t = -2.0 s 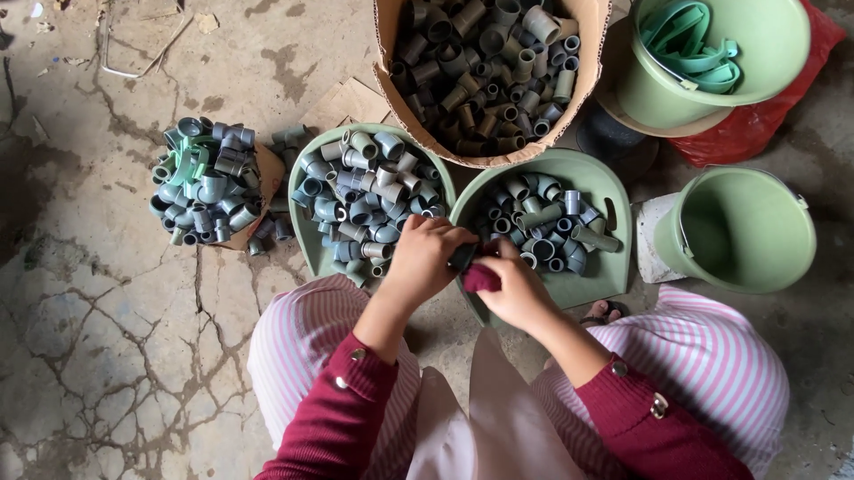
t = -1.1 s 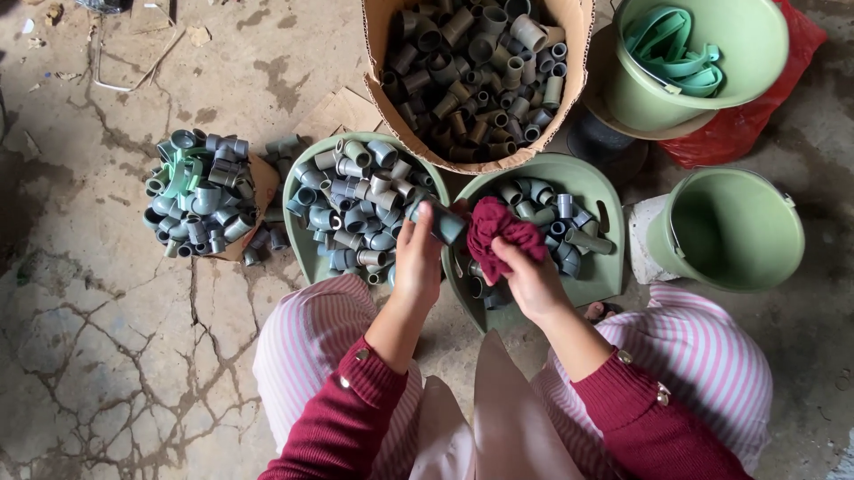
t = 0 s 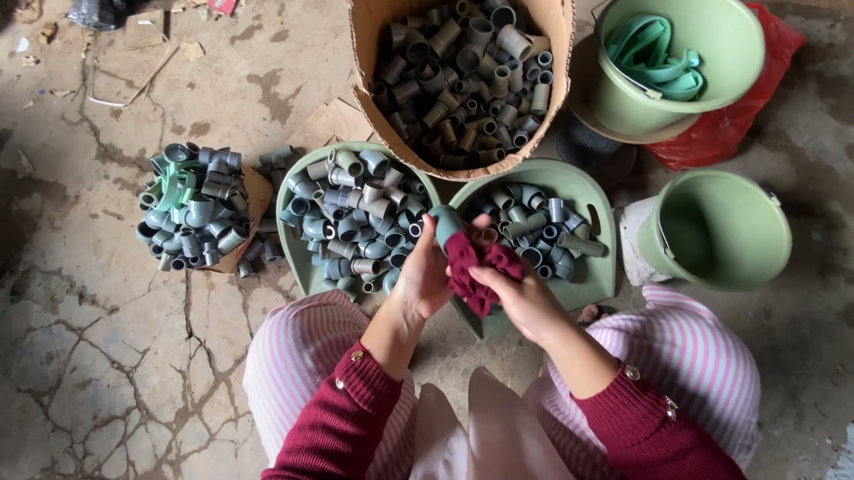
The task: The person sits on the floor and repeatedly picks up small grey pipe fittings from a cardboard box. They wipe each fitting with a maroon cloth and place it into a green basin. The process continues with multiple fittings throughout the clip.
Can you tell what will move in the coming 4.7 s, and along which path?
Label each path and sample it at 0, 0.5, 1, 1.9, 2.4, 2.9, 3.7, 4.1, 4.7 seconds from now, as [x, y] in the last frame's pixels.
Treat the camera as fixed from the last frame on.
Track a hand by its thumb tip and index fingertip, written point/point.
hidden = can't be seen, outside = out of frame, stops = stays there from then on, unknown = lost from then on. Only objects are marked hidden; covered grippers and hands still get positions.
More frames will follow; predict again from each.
maroon cloth: [480, 271] [496, 261] [498, 295] [533, 235] [453, 291] [460, 285] [472, 267] [456, 272] [493, 254]
blue-grey pipe fitting: [447, 227] [462, 234] [475, 242] [498, 277] [446, 238] [443, 232] [456, 240] [438, 232] [461, 248]
left hand: [424, 218]/[485, 223] [457, 221]/[467, 234] [479, 250]/[478, 225] [498, 262]/[513, 236] [433, 232]/[433, 232] [418, 217]/[459, 231] [451, 244]/[454, 236] [436, 228]/[433, 219] [438, 228]/[452, 220]
right hand: [464, 270]/[464, 262] [490, 262]/[491, 237] [500, 274]/[488, 277] [517, 230]/[512, 233] [455, 299]/[451, 274] [460, 297]/[458, 266] [469, 268]/[473, 248] [461, 280]/[459, 249] [483, 250]/[487, 245]

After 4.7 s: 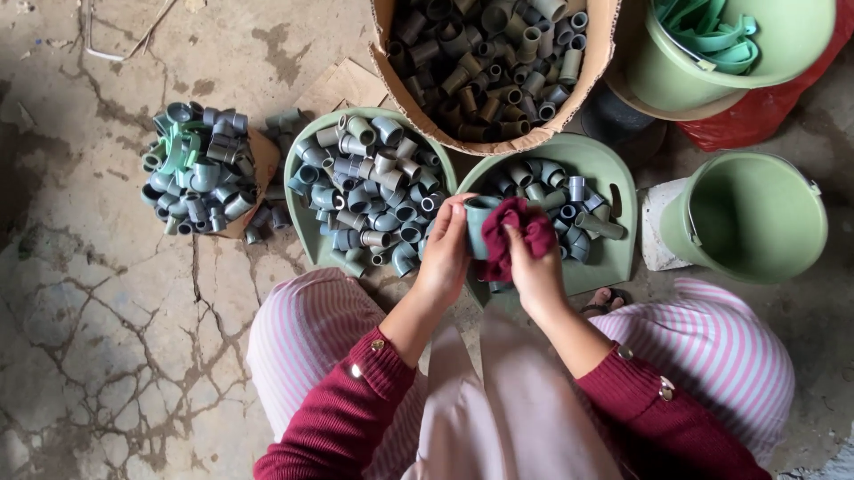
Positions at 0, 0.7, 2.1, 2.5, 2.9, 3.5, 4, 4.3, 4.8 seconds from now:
maroon cloth: [515, 233] [482, 258] [464, 266] [654, 154] [691, 131] [628, 122] [639, 118] [636, 133] [633, 149]
blue-grey pipe fitting: [480, 225] [473, 220] [463, 217] [476, 228] hidden hidden hidden hidden hidden
left hand: [458, 203]/[472, 195] [459, 205]/[477, 206] [440, 196]/[462, 212] [484, 234]/[473, 225] [484, 236]/[459, 226] [495, 64]/[501, 62] [453, 103]/[445, 82] [466, 111]/[458, 96] [457, 75]/[460, 80]
right hand: [504, 229]/[509, 223] [469, 257]/[483, 244] [463, 276]/[473, 251] [640, 154]/[651, 150] [692, 127]/[695, 116] [623, 115]/[628, 123] [637, 110]/[639, 110] [630, 124]/[631, 123] [629, 145]/[634, 149]

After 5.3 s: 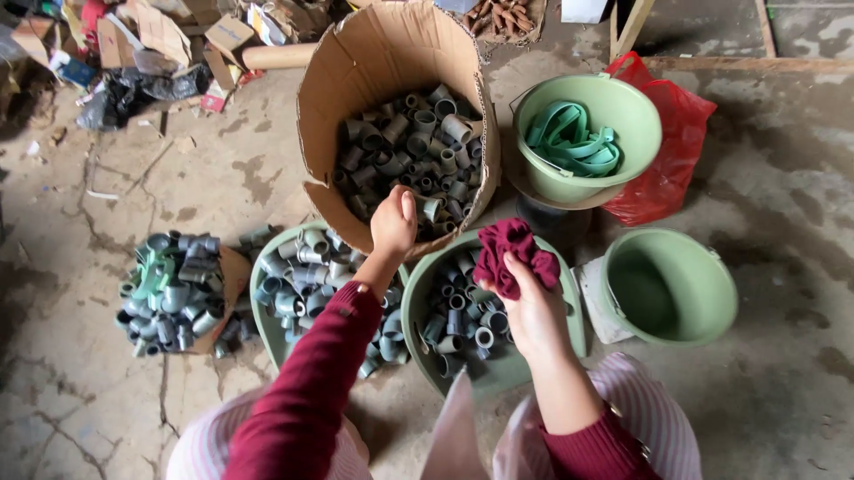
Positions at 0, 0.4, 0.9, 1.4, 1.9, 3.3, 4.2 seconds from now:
maroon cloth: [514, 256] [414, 333] [422, 372] [413, 354] [422, 356] [451, 307] [425, 342]
grey-green pipe fitting: [426, 207] [394, 302] [396, 335] [386, 316] [376, 327] [418, 329] hidden
left hand: [406, 195]/[411, 196] [369, 292]/[394, 290] [380, 326]/[389, 307] [388, 314]/[387, 294] [372, 332]/[384, 311] [409, 335]/[396, 324] [408, 393]/[389, 368]
right hand: [502, 251]/[510, 251] [393, 337]/[407, 309] [414, 341]/[417, 346] [407, 363]/[402, 353] [419, 317]/[403, 308] [450, 298]/[456, 297] [410, 340]/[414, 343]

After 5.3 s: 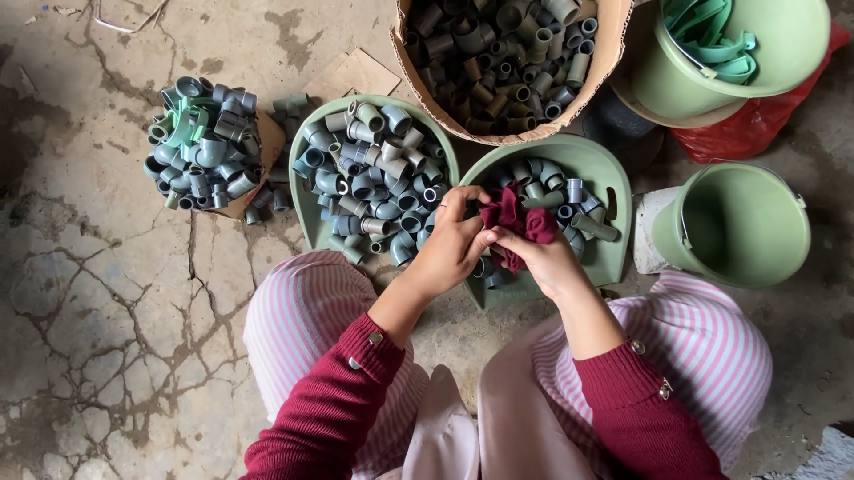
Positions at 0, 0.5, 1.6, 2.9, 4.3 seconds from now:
maroon cloth: [515, 227] [537, 214] [519, 271] [511, 265] [556, 243]
grey-green pipe fitting: hidden [484, 211] [497, 226] [494, 242] [523, 226]
left hand: [496, 234]/[483, 240] [466, 203]/[473, 214] [489, 226]/[484, 230] [490, 233]/[497, 201] [521, 242]/[516, 233]
right hand: [491, 225]/[498, 228] [522, 203]/[522, 223] [516, 257]/[501, 264] [502, 259]/[505, 236] [534, 227]/[536, 213]

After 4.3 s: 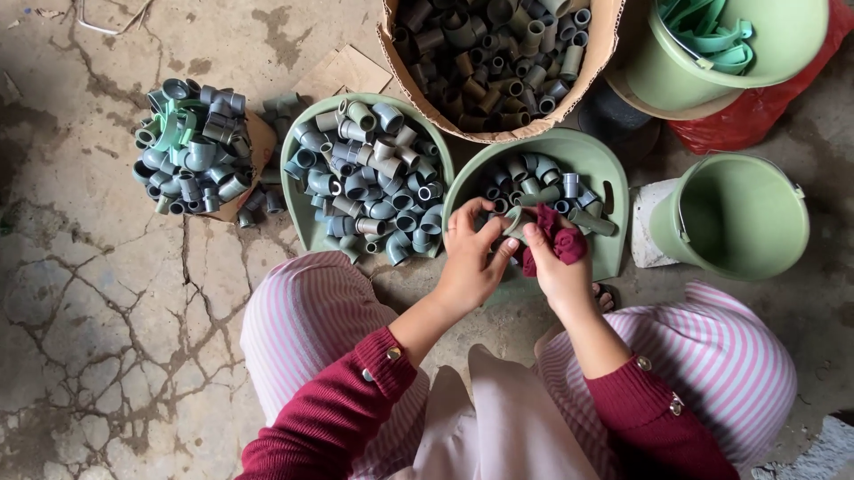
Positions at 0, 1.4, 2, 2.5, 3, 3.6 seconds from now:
maroon cloth: [552, 241] [514, 277] [500, 249] [557, 222] [588, 141] [588, 141]
left hand: [516, 241]/[511, 232] [510, 248]/[503, 259] [489, 209]/[480, 222] [493, 209]/[473, 197] [464, 76]/[488, 108] [448, 136]/[445, 127]
right hand: [529, 225]/[531, 211] [498, 270]/[496, 273] [505, 262]/[506, 261] [564, 233]/[562, 239] [570, 159]/[586, 140] [574, 146]/[583, 137]

